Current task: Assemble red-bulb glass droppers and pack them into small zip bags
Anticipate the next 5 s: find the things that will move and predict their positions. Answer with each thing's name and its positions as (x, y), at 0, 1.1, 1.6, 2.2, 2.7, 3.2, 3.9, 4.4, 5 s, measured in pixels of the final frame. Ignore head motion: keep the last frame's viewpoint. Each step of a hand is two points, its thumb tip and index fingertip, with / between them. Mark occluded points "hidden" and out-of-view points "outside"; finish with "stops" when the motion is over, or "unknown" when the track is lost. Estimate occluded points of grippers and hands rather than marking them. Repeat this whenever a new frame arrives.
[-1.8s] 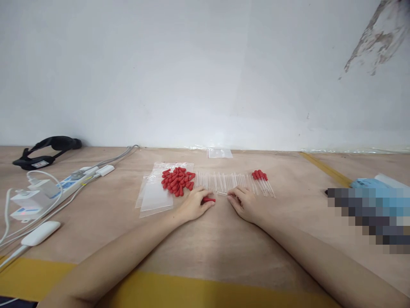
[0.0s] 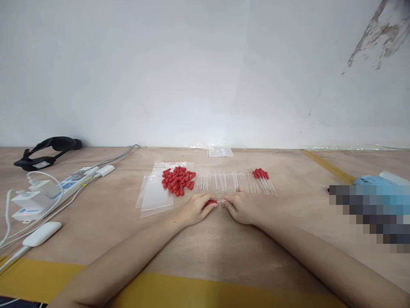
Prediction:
red rubber bulb: (212, 203) (256, 174) hidden hidden hidden hidden hidden hidden hidden
clear glass dropper tube: (222, 202) (264, 185) hidden hidden hidden hidden hidden hidden hidden
red rubber bulb: hidden hidden hidden hidden (212, 192) (210, 192) (214, 199) (213, 202) (255, 167)
clear glass dropper tube: hidden hidden hidden (233, 188) (223, 192) (222, 194) (223, 199) (222, 202) (263, 177)
left hand: (216, 204)/(217, 204) (208, 198)/(209, 197) (203, 191)/(202, 189) (176, 176)/(174, 179) (212, 194)/(212, 192) (211, 194)/(213, 194) (215, 201)/(216, 202) (216, 204)/(218, 203) (204, 196)/(201, 191)
right hand: (222, 201)/(225, 209) (266, 179)/(268, 181) unknown

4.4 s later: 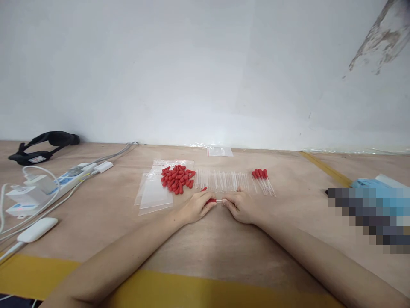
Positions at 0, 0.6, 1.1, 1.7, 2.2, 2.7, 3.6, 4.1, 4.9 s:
red rubber bulb: (212, 201) (255, 168) (255, 174) hidden hidden hidden hidden hidden hidden
clear glass dropper tube: (222, 201) (262, 177) (263, 186) hidden hidden hidden hidden hidden hidden
red rubber bulb: (204, 189) (203, 192) (202, 188) (210, 198) (207, 190) (206, 189) (210, 200) (211, 198) (213, 199)
clear glass dropper tube: hidden hidden hidden (250, 181) (220, 191) (219, 191) (221, 200) stops
left hand: (215, 203)/(217, 203) (204, 195)/(200, 190) (202, 191)/(200, 191) (212, 199)/(212, 199) (209, 192)/(212, 191) (209, 192)/(211, 191) (215, 202)/(216, 204) (215, 201)/(215, 199) (215, 198)/(215, 201)
right hand: (224, 200)/(226, 208) (261, 174)/(264, 182) (265, 178)/(268, 182) (253, 180)/(256, 183) (229, 194)/(223, 193) (226, 197)/(221, 195) (225, 201)/(224, 205) (223, 199)/(223, 206) (226, 200)/(224, 200)

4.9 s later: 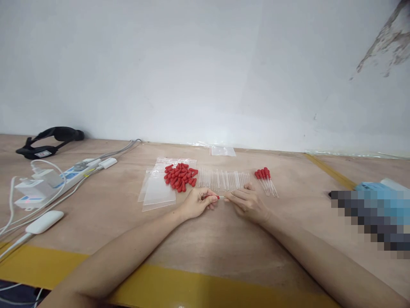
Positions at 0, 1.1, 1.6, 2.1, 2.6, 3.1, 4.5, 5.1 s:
red rubber bulb: (215, 198) (214, 197) (216, 200) (227, 182) (253, 174) hidden hidden hidden
clear glass dropper tube: (225, 198) (224, 198) (225, 200) (240, 183) (258, 183) hidden hidden hidden
red rubber bulb: hidden hidden hidden hidden hidden hidden (204, 179) (212, 192)
clear glass dropper tube: hidden hidden hidden hidden hidden hidden (232, 186) (226, 193)
left hand: (218, 197)/(217, 200) (215, 200)/(217, 199) (217, 196)/(219, 200) (212, 193)/(211, 186) (210, 195)/(212, 191) (211, 197)/(212, 194) (200, 181)/(201, 181) (215, 195)/(215, 195)
right hand: (229, 199)/(226, 199) (225, 197)/(226, 208) (224, 200)/(224, 206) (242, 183)/(239, 186) (257, 180)/(257, 182) (258, 179)/(260, 178) (241, 191)/(233, 187) (233, 197)/(227, 195)

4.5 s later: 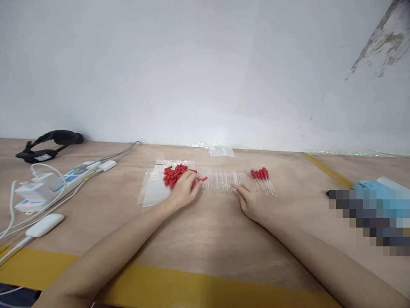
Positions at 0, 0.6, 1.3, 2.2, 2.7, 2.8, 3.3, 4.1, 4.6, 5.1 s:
red rubber bulb: (203, 180) (210, 193) (212, 198) (212, 203) (218, 189) (243, 166) (254, 174) hidden hidden hidden
clear glass dropper tube: (231, 187) (224, 194) (223, 198) (223, 203) (231, 192) (251, 177) (261, 185) hidden hidden hidden
clear glass dropper tube: hidden hidden hidden hidden hidden hidden hidden (245, 181) (239, 179) (233, 184)
left hand: (199, 182)/(200, 182) (214, 195)/(214, 196) (215, 198)/(215, 200) (217, 206)/(218, 204) (212, 198)/(212, 188) (210, 200)/(211, 192) (211, 202)/(211, 198) (211, 203)/(213, 196) (187, 177)/(180, 179) (189, 177)/(185, 178)
right hand: (240, 192)/(232, 188) (232, 197)/(226, 196) (229, 201)/(223, 200) (227, 203)/(225, 207) (232, 191)/(231, 197) (250, 177)/(249, 182) (262, 177)/(267, 185) (248, 183)/(250, 190) (241, 183)/(243, 186) (238, 189)/(237, 191)

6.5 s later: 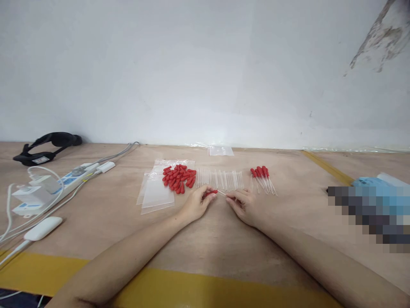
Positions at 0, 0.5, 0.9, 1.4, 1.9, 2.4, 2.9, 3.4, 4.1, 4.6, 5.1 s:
red rubber bulb: (213, 192) (214, 199) (213, 201) (211, 199) (255, 166) (253, 172) hidden hidden hidden hidden hidden
clear glass dropper tube: (225, 195) (225, 199) (225, 202) (222, 200) (262, 175) (258, 183) hidden hidden hidden hidden hidden
red rubber bulb: hidden hidden hidden hidden hidden hidden hidden hidden (196, 178) (210, 195) (210, 193)
clear glass dropper tube: hidden hidden hidden hidden hidden hidden hidden (246, 175) (230, 184) (226, 193) (222, 197)
left hand: (215, 195)/(215, 193) (216, 200)/(218, 200) (218, 204)/(219, 203) (216, 203)/(217, 199) (211, 202)/(213, 198) (211, 202)/(213, 200) (211, 202)/(213, 200) (200, 184)/(197, 185) (196, 182)/(195, 182) (213, 195)/(215, 196) (213, 195)/(214, 196)
right hand: (229, 199)/(225, 199) (230, 201)/(225, 202) (228, 202)/(228, 207) (226, 201)/(225, 206) (259, 174)/(264, 180) (257, 178)/(265, 188) (252, 181)/(255, 188) (250, 178)/(253, 181) (237, 188)/(230, 186) (230, 197)/(229, 198) (226, 201)/(226, 204)

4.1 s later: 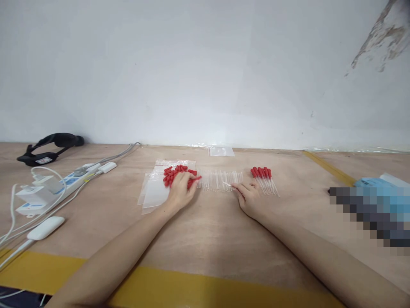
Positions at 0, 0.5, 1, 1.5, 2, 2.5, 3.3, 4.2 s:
red rubber bulb: (197, 178) (211, 195) (211, 194) (213, 200) (212, 205) (238, 171) (253, 172) hidden
clear glass dropper tube: (231, 185) (226, 193) (223, 197) (224, 200) (223, 204) (249, 180) hidden hidden
left hand: (196, 182)/(196, 182) (214, 196)/(216, 196) (214, 195)/(215, 196) (216, 203)/(217, 204) (218, 207)/(218, 206) (213, 203)/(215, 197) (213, 203)/(214, 202) (191, 181)/(187, 183)
right hand: (237, 189)/(231, 187) (231, 197)/(230, 198) (227, 201)/(227, 204) (230, 200)/(228, 203) (225, 204)/(229, 212) (248, 180)/(252, 189) (252, 179)/(257, 183) (243, 182)/(245, 186)

